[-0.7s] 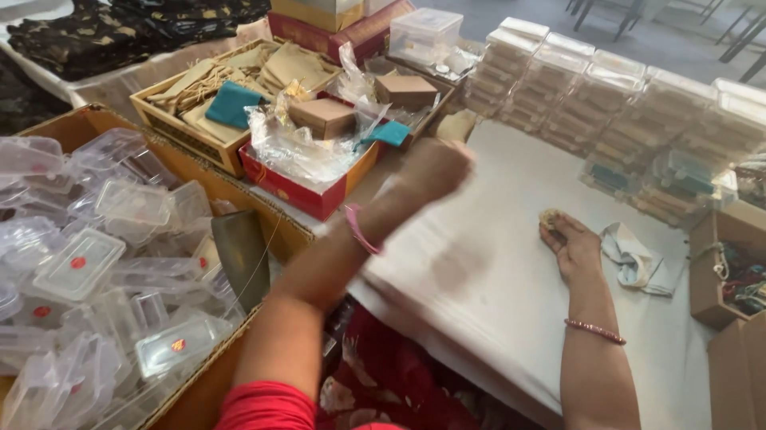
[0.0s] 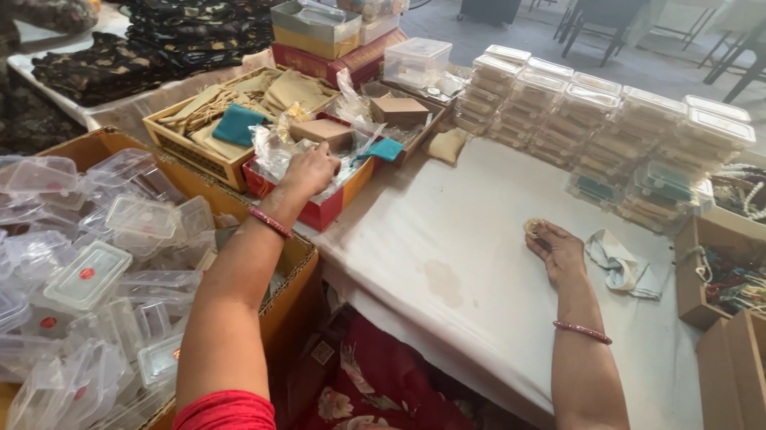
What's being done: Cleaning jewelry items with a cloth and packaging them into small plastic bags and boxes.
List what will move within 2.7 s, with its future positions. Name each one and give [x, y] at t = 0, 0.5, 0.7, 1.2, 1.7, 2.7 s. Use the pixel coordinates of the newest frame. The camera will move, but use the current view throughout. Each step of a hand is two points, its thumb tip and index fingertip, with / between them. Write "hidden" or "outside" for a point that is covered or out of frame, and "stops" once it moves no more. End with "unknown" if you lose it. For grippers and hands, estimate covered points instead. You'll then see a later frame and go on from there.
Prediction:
small gold jewelry piece: [534, 227] [533, 228] [533, 228] [547, 236] [560, 242] [555, 239]
small clear plastic bag: hidden [352, 156] [419, 150] [537, 227] [551, 226] [551, 235]
left hand: [326, 179]/[336, 173] [352, 157]/[348, 145] [410, 133]/[414, 124] [536, 227]/[535, 218] [545, 220]/[544, 213] [551, 230]/[557, 222]
right hand: [540, 227]/[537, 222] [540, 228]/[538, 223] [539, 226]/[537, 222] [556, 235]/[550, 228] [566, 238]/[564, 233] [559, 234]/[554, 232]

